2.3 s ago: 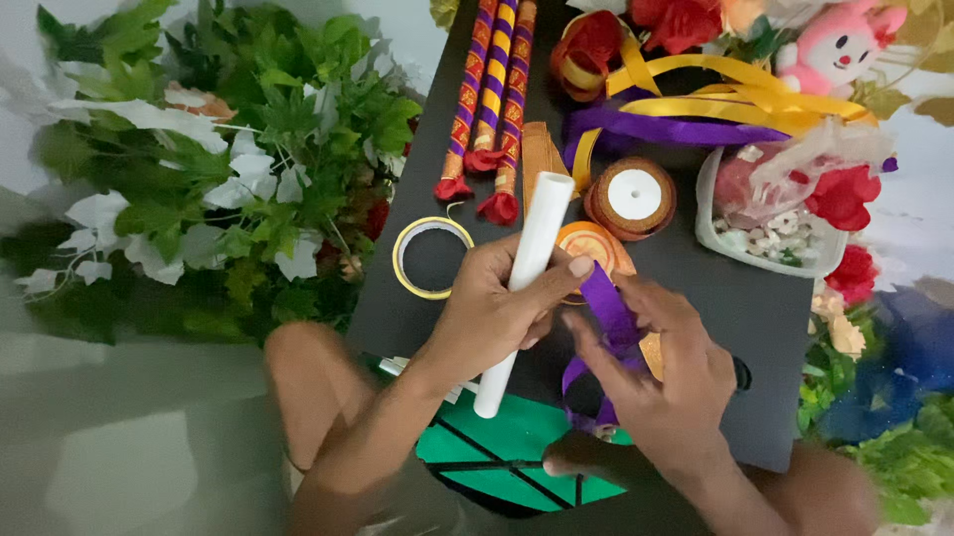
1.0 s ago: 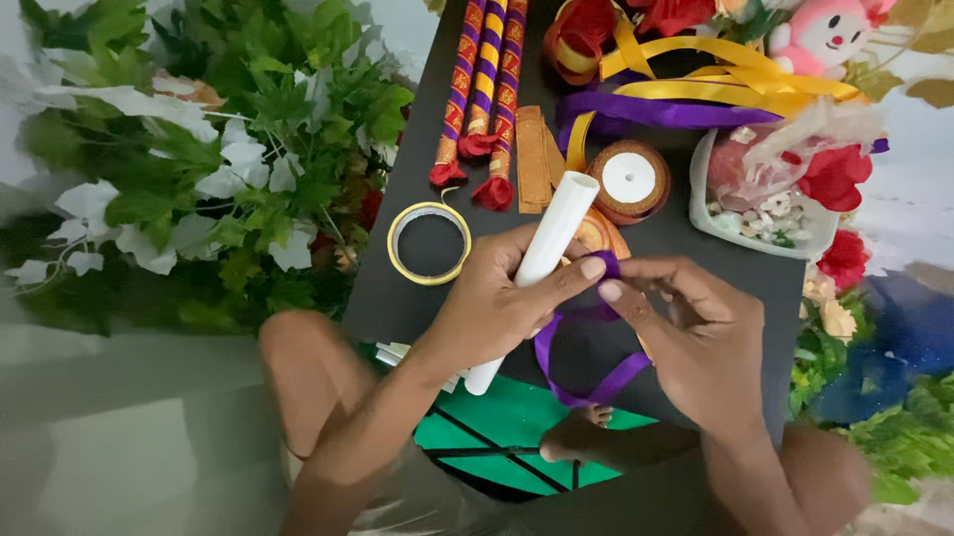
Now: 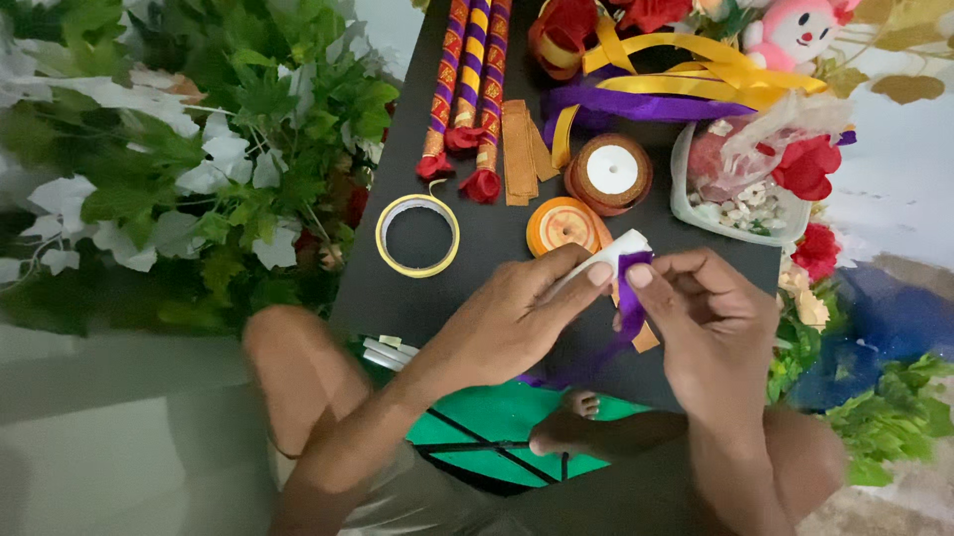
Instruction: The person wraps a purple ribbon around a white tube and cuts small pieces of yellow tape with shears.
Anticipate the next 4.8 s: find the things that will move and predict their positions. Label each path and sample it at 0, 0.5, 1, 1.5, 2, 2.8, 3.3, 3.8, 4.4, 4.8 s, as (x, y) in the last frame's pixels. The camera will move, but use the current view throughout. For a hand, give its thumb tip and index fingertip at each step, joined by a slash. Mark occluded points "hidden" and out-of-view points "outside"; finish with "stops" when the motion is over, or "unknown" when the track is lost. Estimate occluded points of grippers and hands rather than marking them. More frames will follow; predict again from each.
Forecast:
white tube: (544, 298) (539, 303) (539, 305) (540, 303) (536, 303) (398, 272) (395, 278) (408, 272) (426, 298) (458, 306)
purple ribbon: (623, 325) (613, 328) (607, 314) (606, 311) (594, 325) (450, 305) (443, 312) (459, 304) (491, 317) (529, 332)
small yellow tape piece: (389, 341) (389, 341) (389, 341) (389, 341) (389, 341) hidden hidden hidden (548, 364) (569, 295)
left hand: (605, 270)/(581, 307) (607, 268)/(570, 313) (607, 272)/(585, 315) (609, 273)/(575, 317) (599, 272)/(618, 272) (442, 244)/(420, 282) (443, 250)/(433, 287) (453, 242)/(498, 261) (515, 279)/(475, 313) (555, 295)/(519, 320)
right hand: (635, 269)/(643, 285) (619, 274)/(635, 295) (619, 285)/(626, 239) (618, 279)/(622, 237) (613, 280)/(620, 237) (416, 376)/(415, 361) (404, 348)/(398, 358) (403, 349)/(398, 356) (576, 364)/(574, 361) (588, 297)/(589, 305)

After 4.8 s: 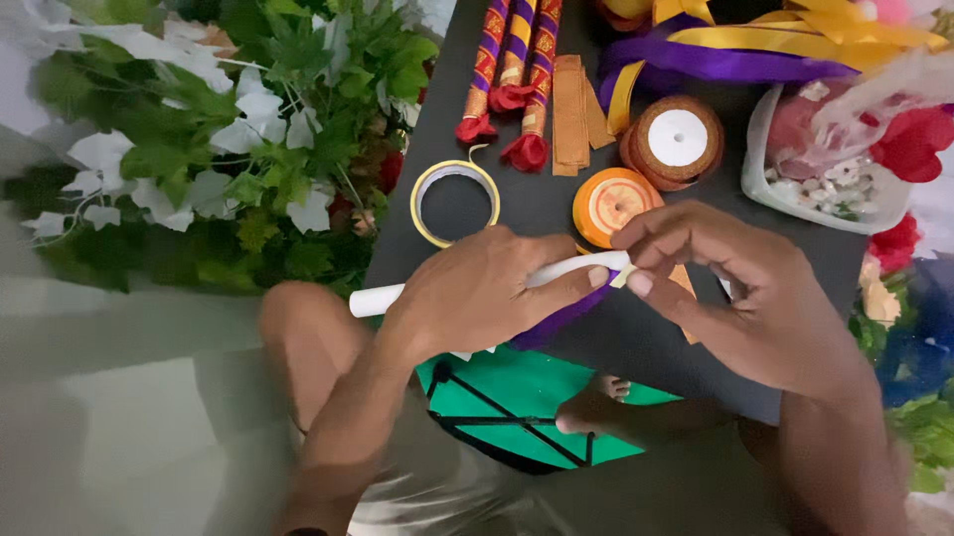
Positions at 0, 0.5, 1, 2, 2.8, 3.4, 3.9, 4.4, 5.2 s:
white tube: (492, 281) (506, 272) (509, 271) (510, 266) (505, 261) (508, 268) (516, 275) (530, 269) (565, 231)
purple ribbon: (569, 313) (580, 304) (580, 305) (578, 302) (576, 299) (579, 305) (586, 312) (605, 297) (538, 299)
small yellow tape piece: (622, 277) (631, 259) (632, 254) (634, 232) (629, 224) (634, 223) (646, 236) (652, 226) (540, 87)
left hand: (602, 274)/(558, 298) (610, 264)/(562, 289) (612, 262)/(557, 290) (612, 253)/(599, 261) (608, 247)/(575, 257) (609, 252)/(571, 245) (626, 265)/(590, 244) (628, 250)/(599, 247) (528, 135)/(590, 152)
right hand: (640, 278)/(640, 287) (639, 264)/(637, 267) (639, 262)/(644, 262) (639, 259)/(655, 240) (639, 247)/(634, 197) (649, 231)/(634, 224) (644, 233)/(645, 240) (655, 210)/(642, 230) (568, 338)/(567, 323)

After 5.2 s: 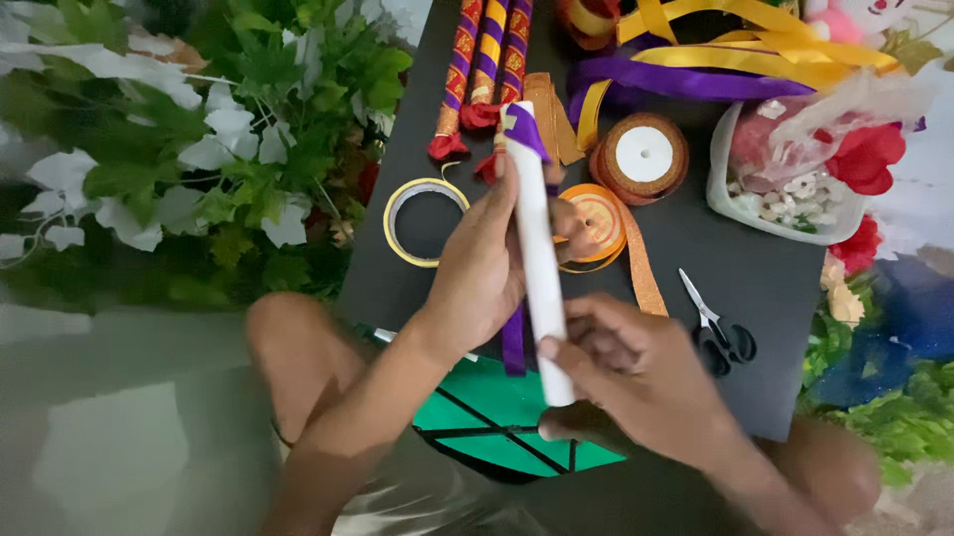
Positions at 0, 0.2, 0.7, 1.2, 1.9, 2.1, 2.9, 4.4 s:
white tube: (538, 256) (668, 172) (651, 68) (649, 60) hidden hidden hidden hidden
purple ribbon: (514, 320) (566, 232) (599, 169) (587, 178) stops
yellow tape roll: (426, 222) (426, 222) (426, 222) (416, 251) (342, 401) (332, 406) (316, 406) (310, 401)
left hand: (502, 162)/(563, 178) (528, 181)/(586, 191) (472, 269)/(438, 160) (443, 294)/(428, 200) (378, 429)/(387, 338) (373, 433)/(385, 339) (363, 443)/(373, 338) (353, 432)/(371, 340)
right hand: (543, 359)/(542, 344) (654, 278)/(660, 258) (655, 126)/(672, 124) (635, 156)/(656, 138) (390, 331)/(396, 312) (383, 325)/(387, 313) (375, 321)/(386, 317) (372, 316)/(381, 310)

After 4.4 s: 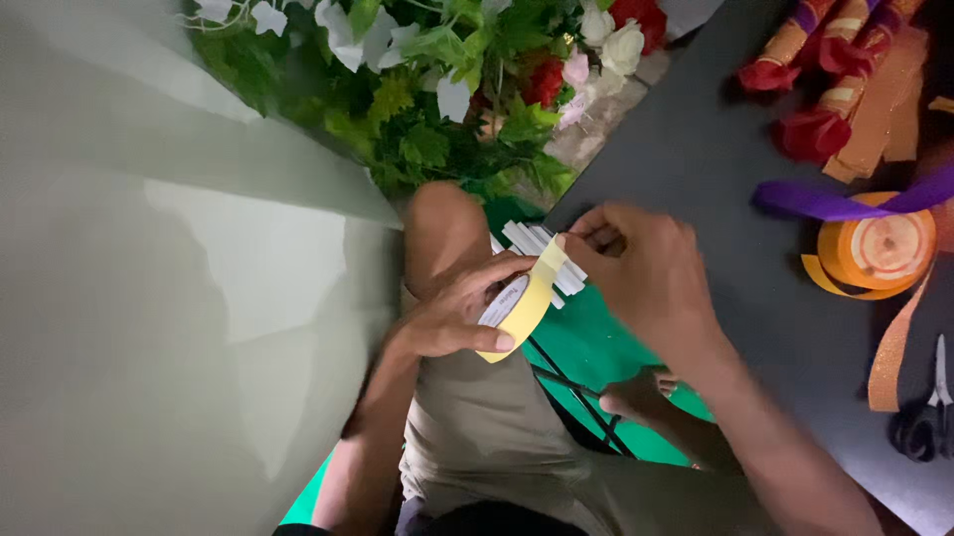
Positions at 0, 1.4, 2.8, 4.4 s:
yellow tape roll: (517, 310) (511, 318) (478, 347) (523, 312)
left hand: (513, 348)/(547, 261) (522, 345)/(538, 271) (493, 366)/(516, 279) (551, 251)/(556, 257)
right hand: (570, 239)/(579, 237) (562, 237)/(599, 242) (562, 238)/(597, 235) (909, 438)/(932, 440)

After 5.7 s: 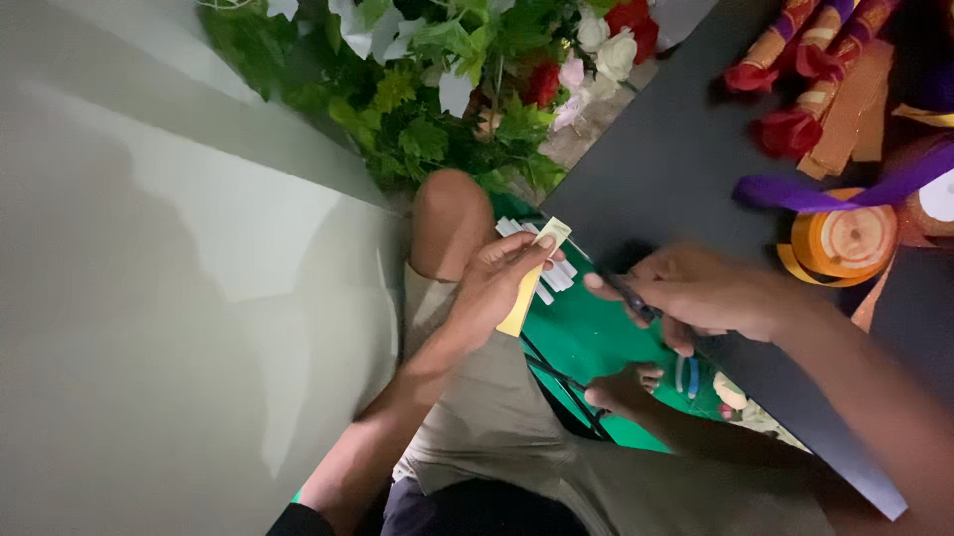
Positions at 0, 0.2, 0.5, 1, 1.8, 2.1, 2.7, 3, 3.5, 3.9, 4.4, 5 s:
yellow tape roll: (520, 295) (520, 294) (520, 294) (518, 294) (546, 304) (545, 304) (542, 307) (534, 308) (536, 310) (535, 311) (536, 310) (520, 319)
black-handled scissors: (619, 286) (616, 282) (611, 275) (613, 274) (610, 216) (600, 211) (607, 221) (620, 230) (647, 309) (627, 293) (626, 293) (621, 305)
left hand: (549, 241)/(561, 255) (551, 240)/(559, 259) (551, 239)/(559, 260) (549, 240)/(560, 260) (585, 252)/(584, 262) (590, 251)/(587, 264) (582, 254)/(583, 267) (572, 253)/(576, 268) (569, 258)/(573, 276) (566, 257)/(574, 271) (566, 258)/(575, 270) (551, 269)/(557, 277)
right hand: (582, 276)/(654, 324) (587, 279)/(650, 312) (574, 277)/(654, 303) (587, 282)/(656, 306) (614, 238)/(636, 220) (603, 227)/(627, 219) (611, 243)/(631, 226) (614, 259)/(642, 259) (613, 313)/(688, 347) (593, 299)/(673, 338) (594, 304)/(678, 331) (597, 322)/(677, 328)

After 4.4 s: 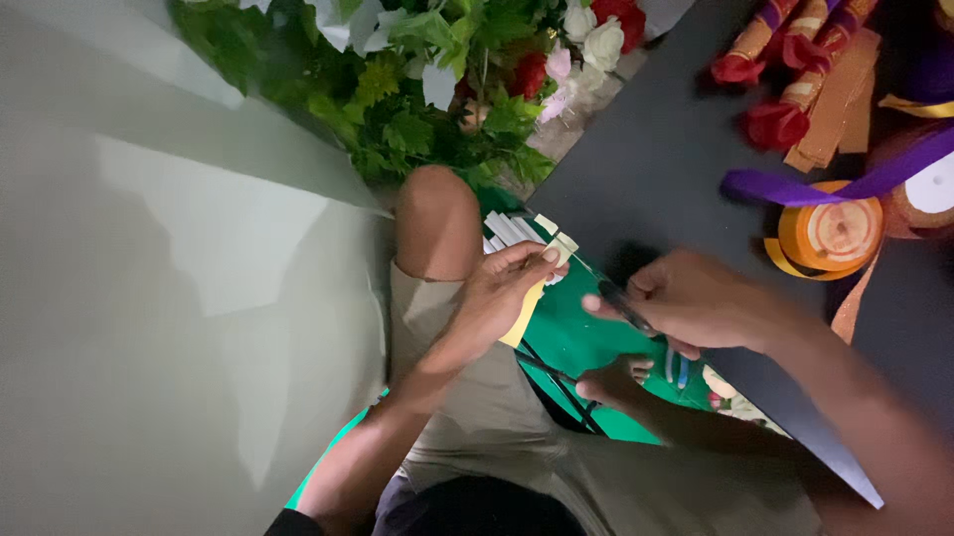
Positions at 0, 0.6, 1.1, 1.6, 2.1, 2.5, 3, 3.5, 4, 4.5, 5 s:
yellow tape roll: (523, 308) (508, 317) (546, 323) (552, 319) (546, 320) (540, 322) (543, 324) (542, 323) (543, 322) (527, 332) (530, 337)
black-handled scissors: (611, 292) (607, 303) (626, 230) (606, 226) (613, 237) (647, 301) (648, 321) (632, 313) (631, 312) (636, 319) (625, 317)
left hand: (553, 254)/(562, 266) (538, 266)/(545, 273) (580, 272)/(586, 291) (591, 263)/(590, 272) (581, 270)/(584, 275) (576, 269)/(582, 279) (577, 269)/(582, 282) (577, 269)/(579, 283) (579, 267)/(584, 282) (562, 282)/(570, 288) (563, 288)/(571, 294)
right hand: (580, 302)/(665, 328) (585, 319)/(664, 324) (626, 260)/(663, 265) (607, 238)/(634, 237) (617, 249)/(646, 240) (628, 323)/(692, 339) (614, 327)/(688, 366) (602, 318)/(684, 357) (606, 322)/(683, 355) (611, 337)/(690, 349) (602, 347)/(666, 379)

